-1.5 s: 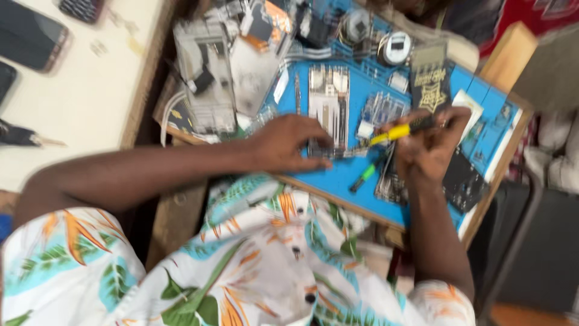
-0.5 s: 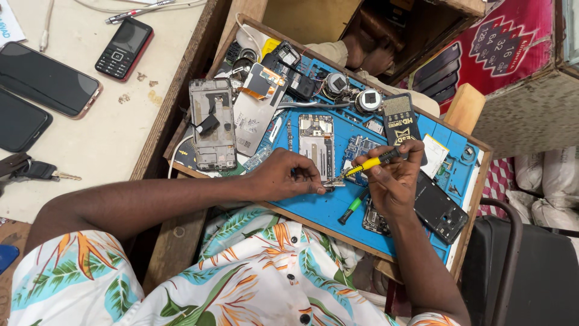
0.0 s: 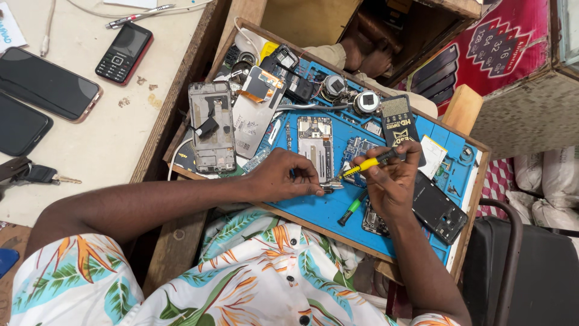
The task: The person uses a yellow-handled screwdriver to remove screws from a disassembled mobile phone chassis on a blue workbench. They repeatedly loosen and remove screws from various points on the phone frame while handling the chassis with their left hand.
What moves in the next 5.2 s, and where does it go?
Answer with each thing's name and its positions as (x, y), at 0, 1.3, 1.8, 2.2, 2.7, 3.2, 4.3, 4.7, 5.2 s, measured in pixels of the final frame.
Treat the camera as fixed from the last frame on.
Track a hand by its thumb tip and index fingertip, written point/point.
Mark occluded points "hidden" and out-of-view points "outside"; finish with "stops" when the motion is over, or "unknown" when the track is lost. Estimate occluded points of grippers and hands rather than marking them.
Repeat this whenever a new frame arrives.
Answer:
small metal phone bracket: (332, 186) (326, 183) (322, 180) (324, 177) (328, 174) (330, 170) stops
left hand: (320, 196)/(312, 188) (317, 191)/(310, 183) (315, 187)/(307, 178) (314, 186)/(306, 179) (318, 185)/(309, 177) (319, 182)/(311, 172) (314, 178)/(314, 172) stops

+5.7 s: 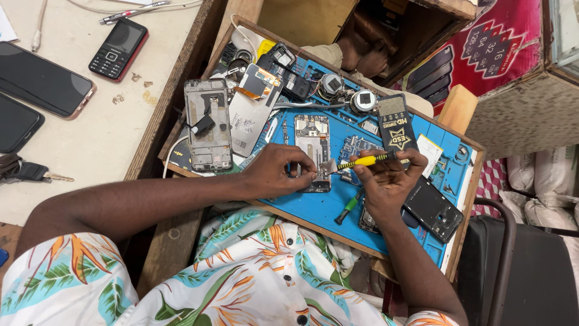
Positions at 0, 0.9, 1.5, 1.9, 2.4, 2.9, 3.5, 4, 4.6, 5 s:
right hand: (359, 168)/(395, 155) (359, 167)/(394, 154) (360, 166)/(397, 151) (370, 161)/(408, 145) (369, 162)/(406, 144) stops

